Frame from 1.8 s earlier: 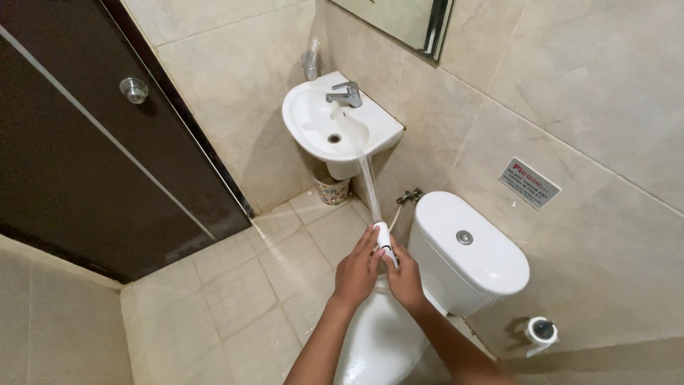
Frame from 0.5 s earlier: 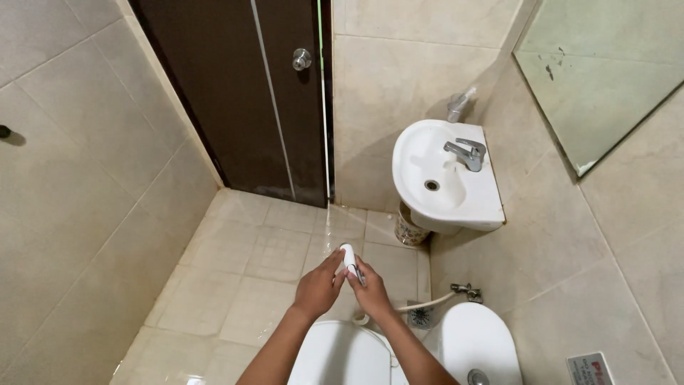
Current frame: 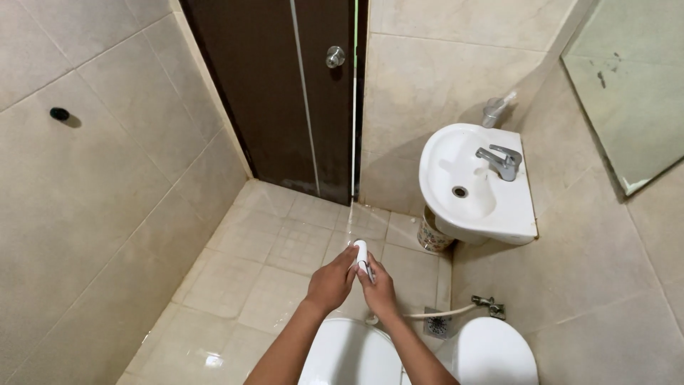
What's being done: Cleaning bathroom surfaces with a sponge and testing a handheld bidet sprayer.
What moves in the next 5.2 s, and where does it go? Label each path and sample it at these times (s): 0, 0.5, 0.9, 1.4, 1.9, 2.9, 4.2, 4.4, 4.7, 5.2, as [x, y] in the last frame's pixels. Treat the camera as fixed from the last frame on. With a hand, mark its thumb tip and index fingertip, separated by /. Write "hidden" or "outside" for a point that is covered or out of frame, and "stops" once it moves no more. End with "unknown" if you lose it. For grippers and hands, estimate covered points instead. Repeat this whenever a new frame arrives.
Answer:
white handheld bidet sprayer: [362, 258] [367, 273] [386, 287] [399, 303] [418, 280] [465, 254] [424, 259] [429, 259] [456, 257] [482, 243]
left hand: [355, 267]/[355, 249] [358, 282]/[362, 264] [375, 294]/[383, 277] [385, 310]/[397, 291] [403, 288]/[418, 270] [445, 263]/[467, 244] [409, 269]/[421, 248] [414, 270]/[427, 250] [437, 268]/[453, 247] [462, 258]/[482, 233]
right hand: [358, 269]/[363, 251] [361, 284]/[370, 267] [377, 298]/[389, 282] [389, 314]/[402, 300] [407, 290]/[423, 275] [452, 264]/[470, 250] [413, 267]/[426, 252] [419, 269]/[432, 254] [442, 267]/[461, 252] [469, 253]/[490, 237]

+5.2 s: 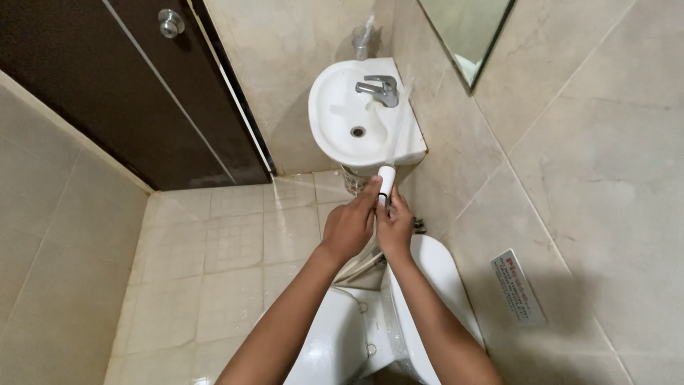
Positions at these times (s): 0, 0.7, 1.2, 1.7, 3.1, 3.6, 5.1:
white handheld bidet sprayer: [385, 187] [466, 83] [460, 104] [479, 36] [537, 32] outside [514, 20]
left hand: [372, 208]/[379, 177] [441, 112]/[464, 64] [444, 119]/[462, 85] [459, 64]/[479, 21] [505, 58]/[540, 7] [513, 26]/outside [486, 53]/outside
right hand: [378, 201]/[391, 179] [450, 102]/[470, 76] [449, 120]/[464, 98] [463, 64]/[484, 35] [512, 57]/[545, 28] [520, 26]/outside [491, 56]/[523, 17]

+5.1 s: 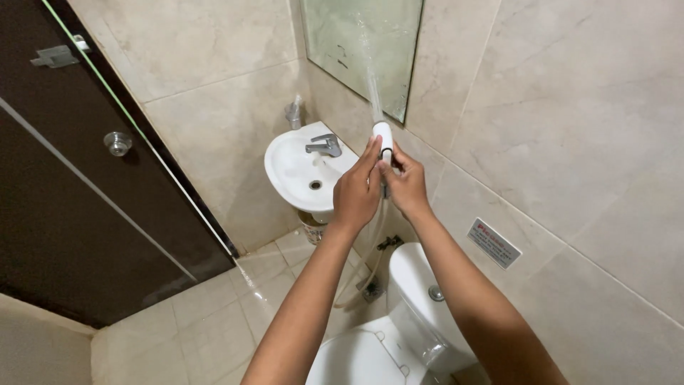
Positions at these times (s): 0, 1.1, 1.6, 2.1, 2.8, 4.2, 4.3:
white handheld bidet sprayer: [385, 143] [434, 310] [434, 313] [490, 356] [375, 323] [370, 286] [373, 289]
left hand: [380, 164]/[382, 136] [429, 323]/[429, 298] [432, 326]/[433, 302] [479, 363]/[485, 344] [371, 336]/[369, 315] [363, 302]/[360, 281] [368, 304]/[365, 283]
right hand: [380, 163]/[387, 139] [428, 324]/[432, 305] [429, 329]/[435, 310] [482, 374]/[481, 368] [375, 342]/[376, 322] [369, 303]/[371, 284] [373, 305]/[375, 287]

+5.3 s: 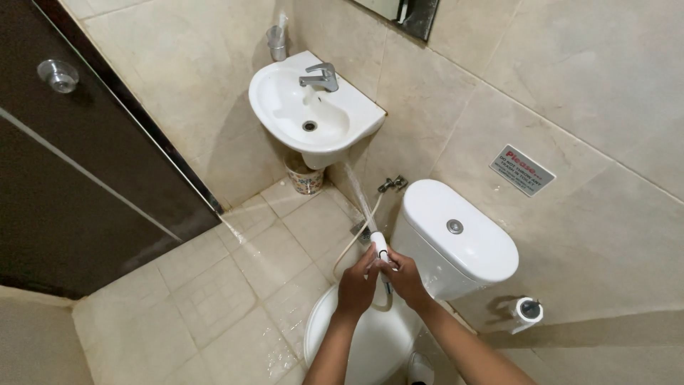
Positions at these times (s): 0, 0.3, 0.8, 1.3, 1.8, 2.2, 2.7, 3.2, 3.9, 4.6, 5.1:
white handheld bidet sprayer: [381, 248] [370, 255] [386, 258] [505, 230] [505, 238] [458, 229] [352, 241] [311, 284] [362, 230] [360, 238] [358, 249]
left hand: [378, 262]/[374, 243] [367, 271]/[362, 250] [385, 274]/[384, 251] [525, 258]/[534, 228] [534, 264]/[547, 237] [467, 256]/[471, 229] [339, 265]/[335, 241] [288, 304]/[279, 286] [350, 233]/[347, 217] [343, 222]/[339, 213] [349, 227]/[345, 214]
right hand: [378, 262]/[375, 248] [371, 271]/[369, 257] [387, 273]/[390, 254] [515, 252]/[523, 232] [520, 260]/[526, 241] [460, 250]/[467, 230] [342, 260]/[346, 243] [300, 305]/[295, 281] [360, 226]/[360, 214] [364, 221]/[357, 212] [360, 229]/[354, 222]

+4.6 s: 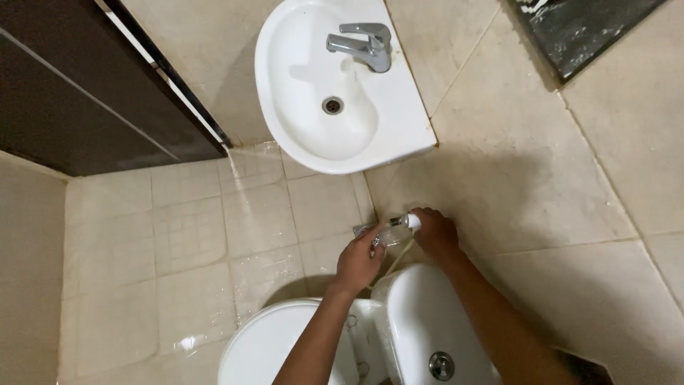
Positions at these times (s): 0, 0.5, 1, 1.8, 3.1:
white handheld bidet sprayer: [404, 225] [396, 233] [390, 234] [440, 203] [440, 203]
left hand: [383, 247]/[384, 223] [392, 242]/[393, 216] [382, 251]/[382, 226] [366, 315]/[370, 266] unknown
right hand: [419, 233]/[413, 214] [408, 232]/[403, 217] [401, 226]/[401, 212] [376, 301]/[375, 268] unknown

